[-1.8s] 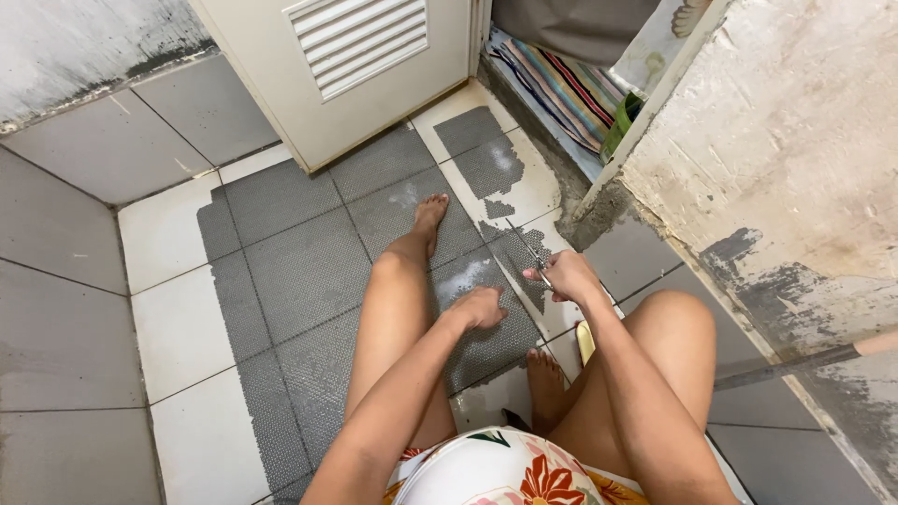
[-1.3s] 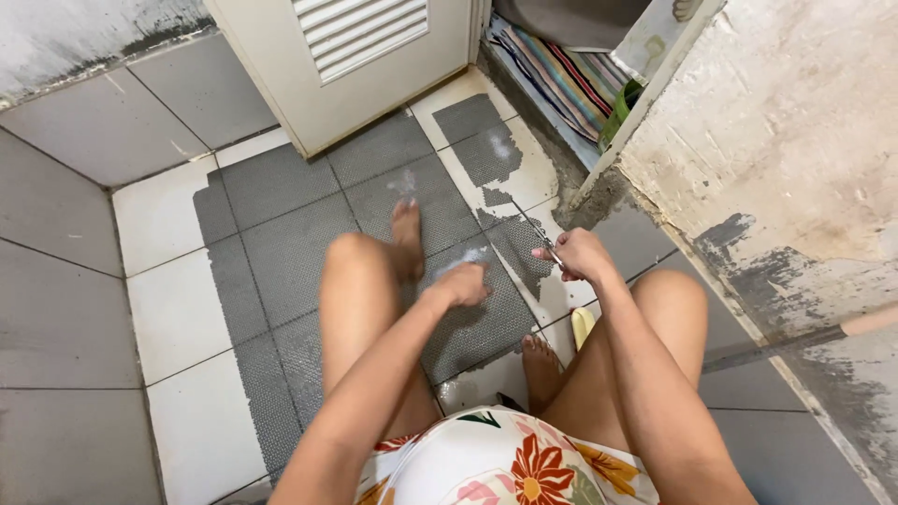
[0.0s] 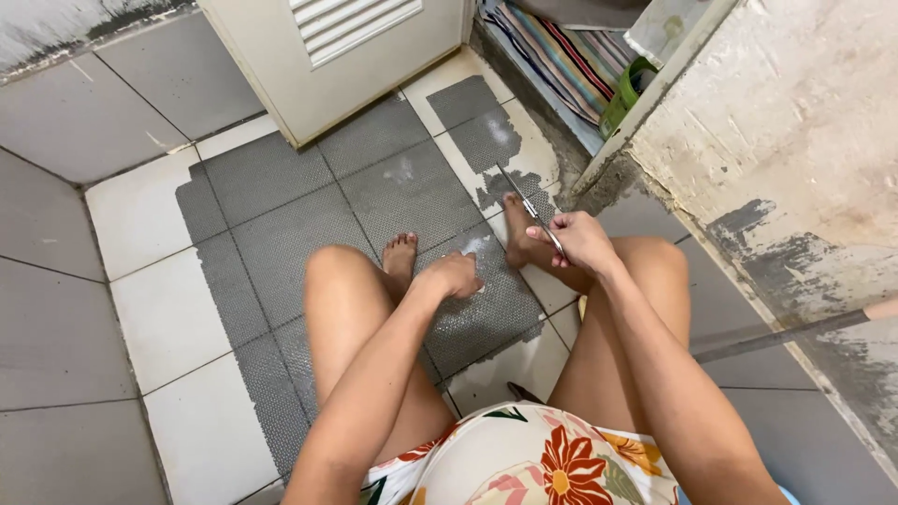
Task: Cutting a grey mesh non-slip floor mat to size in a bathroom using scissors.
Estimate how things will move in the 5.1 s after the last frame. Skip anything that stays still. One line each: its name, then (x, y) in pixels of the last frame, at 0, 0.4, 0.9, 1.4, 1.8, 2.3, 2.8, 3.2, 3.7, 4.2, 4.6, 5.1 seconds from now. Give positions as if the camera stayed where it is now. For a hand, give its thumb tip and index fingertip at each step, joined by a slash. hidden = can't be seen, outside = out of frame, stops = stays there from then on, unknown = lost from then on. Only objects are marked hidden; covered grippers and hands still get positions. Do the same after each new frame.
metal scissors: (535, 216) (526, 212) (527, 208) (527, 208) (533, 247) (517, 278) (504, 267) (503, 258) (496, 274) (492, 259) (488, 247) (486, 251)
left hand: (481, 286)/(468, 261) (481, 292)/(471, 268) (483, 292)/(471, 263) (478, 291)/(464, 266) (474, 272)/(461, 258) (494, 216)/(487, 204) (474, 202)/(460, 185) (473, 198)/(464, 184) (472, 195)/(463, 184) (466, 198)/(460, 186) (463, 203)/(454, 189) (461, 206)/(451, 188)
right hand: (529, 228)/(556, 243) (523, 228)/(550, 242) (523, 226)/(550, 241) (523, 222)/(547, 239) (529, 262)/(542, 277) (509, 302)/(536, 296) (495, 283)/(514, 288) (495, 271)/(511, 280) (487, 288)/(505, 299) (487, 275)/(497, 283) (479, 260)/(495, 270) (478, 267)/(497, 279)

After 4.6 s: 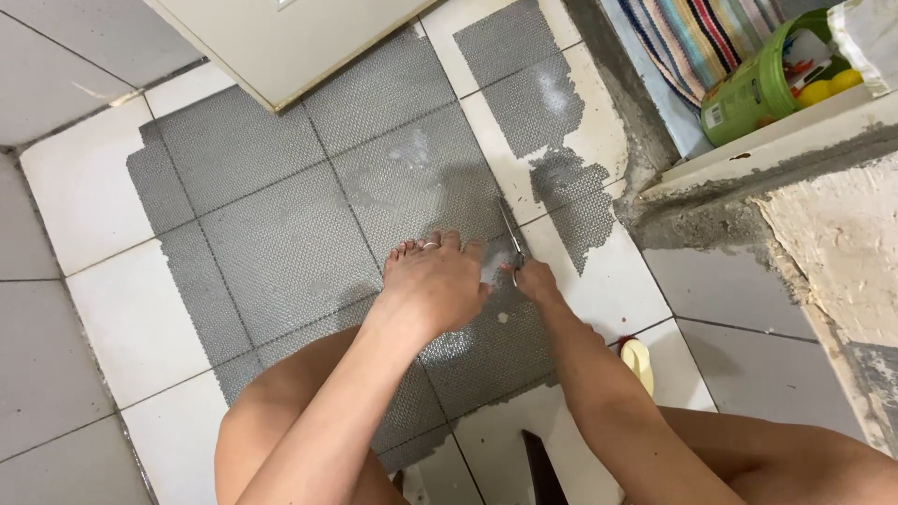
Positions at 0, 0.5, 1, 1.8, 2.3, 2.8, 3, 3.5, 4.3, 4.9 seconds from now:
metal scissors: (515, 243) (511, 245) (513, 246) (510, 244) (521, 275) (511, 248) (510, 245) (507, 253) (523, 267) (527, 295)
left hand: (486, 286)/(474, 243) (482, 291)/(469, 242) (479, 293)/(464, 253) (481, 293)/(466, 253) (486, 296)/(464, 263) (483, 295)/(468, 257) (483, 294)/(468, 254) (486, 297)/(469, 254) (491, 295)/(475, 256) (493, 288)/(475, 246)
right hand: (501, 263)/(520, 270) (499, 267)/(521, 280) (502, 268)/(522, 282) (495, 264)/(515, 271) (507, 299)/(529, 311) (499, 267)/(519, 278) (496, 269)/(519, 277) (495, 278)/(514, 285) (510, 289)/(530, 300) (513, 317)/(535, 332)

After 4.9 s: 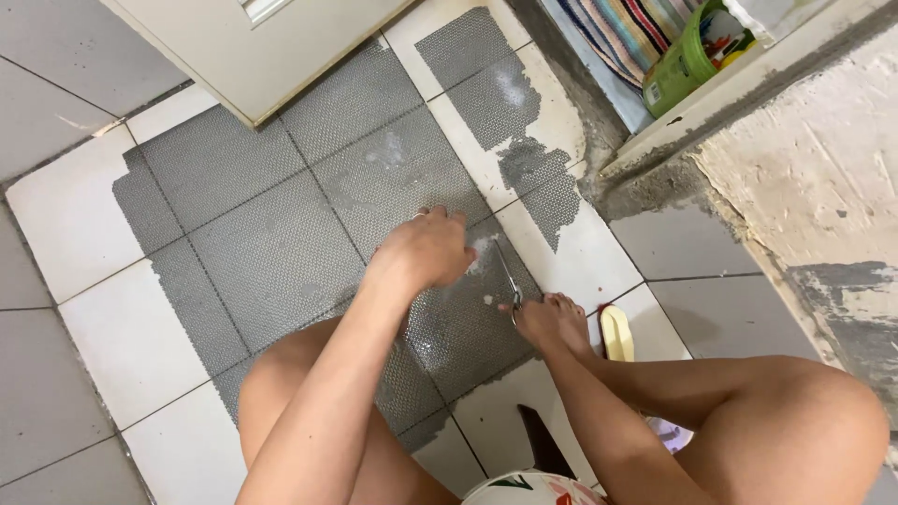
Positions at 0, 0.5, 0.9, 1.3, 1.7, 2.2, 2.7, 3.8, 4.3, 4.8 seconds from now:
metal scissors: (512, 285) (518, 277) (507, 272) (498, 262) (514, 284) (519, 278) (519, 277) (598, 299) (599, 316) (645, 311)
left hand: (473, 254)/(454, 222) (473, 257)/(455, 224) (475, 257)/(456, 226) (475, 257)/(457, 226) (475, 257)/(454, 221) (476, 254)/(457, 222) (471, 255)/(452, 223) (439, 300)/(408, 244) (440, 356)/(428, 324) (448, 381)/(432, 343)
right hand: (501, 306)/(524, 320) (503, 293)/(527, 306) (493, 288)/(515, 302) (483, 280)/(506, 292) (504, 306)/(524, 321) (504, 296)/(523, 310) (516, 294)/(524, 303) (584, 304)/(606, 321) (602, 324)/(609, 346) (648, 321)/(654, 347)

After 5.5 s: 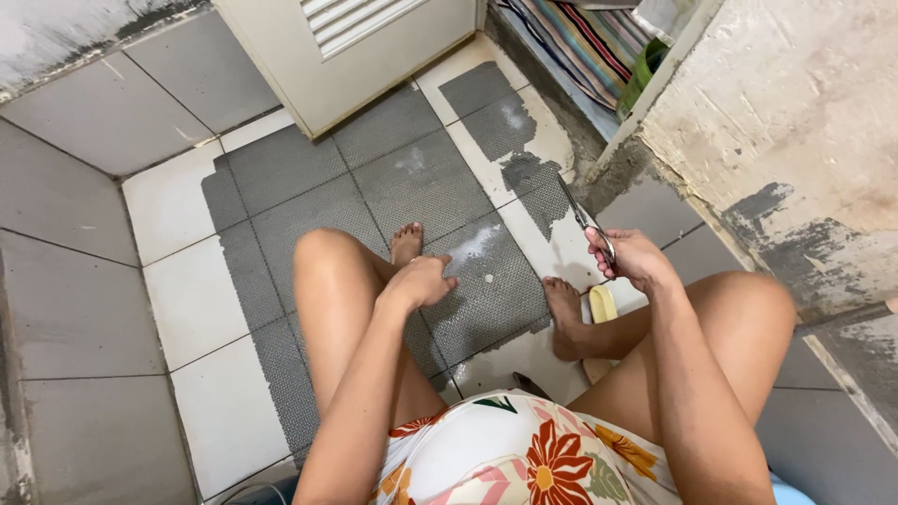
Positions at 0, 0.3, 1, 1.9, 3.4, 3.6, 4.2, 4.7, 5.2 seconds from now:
metal scissors: (582, 220) (581, 218) (588, 221) (585, 222) (562, 246) (565, 244) (560, 236) (544, 256) (503, 265)
left hand: (455, 282)/(449, 258) (458, 282)/(448, 261) (457, 287)/(445, 268) (459, 290)/(448, 270) (490, 295)/(478, 279) (487, 298)/(474, 283) (476, 298)/(462, 276) (461, 257)/(452, 224) (467, 194)/(451, 184)
right hand: (588, 230)/(595, 251) (586, 227)/(594, 249) (592, 230)/(599, 252) (589, 230)/(596, 252) (572, 252)/(578, 270) (573, 253)/(581, 271) (567, 243)/(574, 263) (541, 265)/(546, 278) (511, 290)/(524, 288)

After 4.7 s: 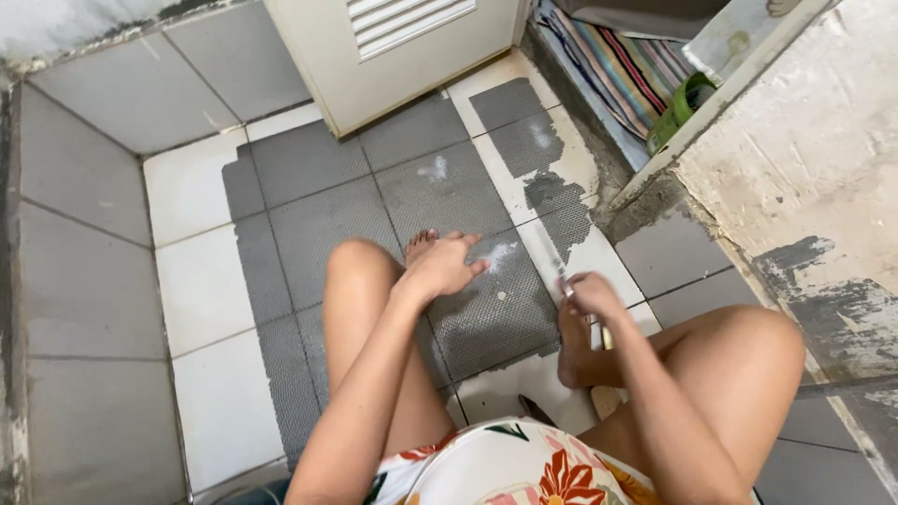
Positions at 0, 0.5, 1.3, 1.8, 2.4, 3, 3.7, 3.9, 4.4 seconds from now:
metal scissors: (561, 272) (516, 278) (506, 289) stops
jagged pointed grey mesh offcut: (558, 212) (558, 212) (558, 212) (552, 200) (547, 209) (541, 178) (505, 116) stops
left hand: (485, 267)/(478, 233) (494, 204)/(478, 192) (487, 204)/(478, 190) (482, 207)/(471, 192) (477, 213)/(467, 197) (480, 210)/(468, 194) (474, 218)/(464, 203) (474, 222)/(464, 203) (473, 240)/(462, 225)
right hand: (558, 281)/(561, 295) (523, 302)/(535, 301) (516, 290)/(521, 291) (523, 195)/(547, 176) (519, 206)/(533, 186) (540, 156)/(536, 152) (520, 165)/(533, 149) (506, 177)/(532, 165) (496, 161)/(525, 147)

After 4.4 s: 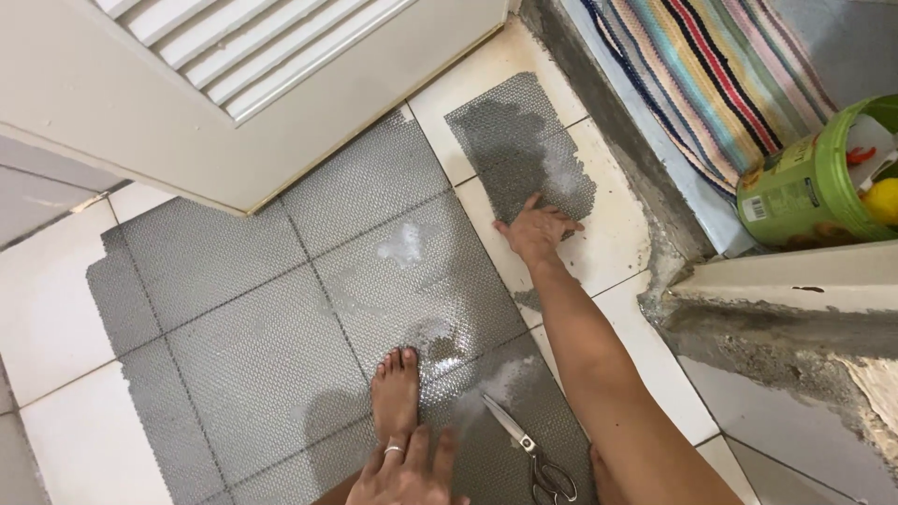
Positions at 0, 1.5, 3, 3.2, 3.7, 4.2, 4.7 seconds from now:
rectangular grey mesh offcut: (519, 151) (519, 151) (519, 151) (516, 154) (518, 151) (535, 265) (534, 293)
left hand: (464, 497)/(446, 433) (464, 501)/(445, 433) (455, 487)/(441, 419) (458, 490)/(441, 425) (465, 490)/(447, 426) (488, 489)/(471, 420) (515, 499)/(504, 426)
right hand: (495, 225)/(539, 192) (528, 302)/(536, 284) (554, 195)/(559, 203) (551, 201)/(566, 215) (556, 211)/(561, 208) (573, 331)/(583, 313) (570, 356)/(585, 333)

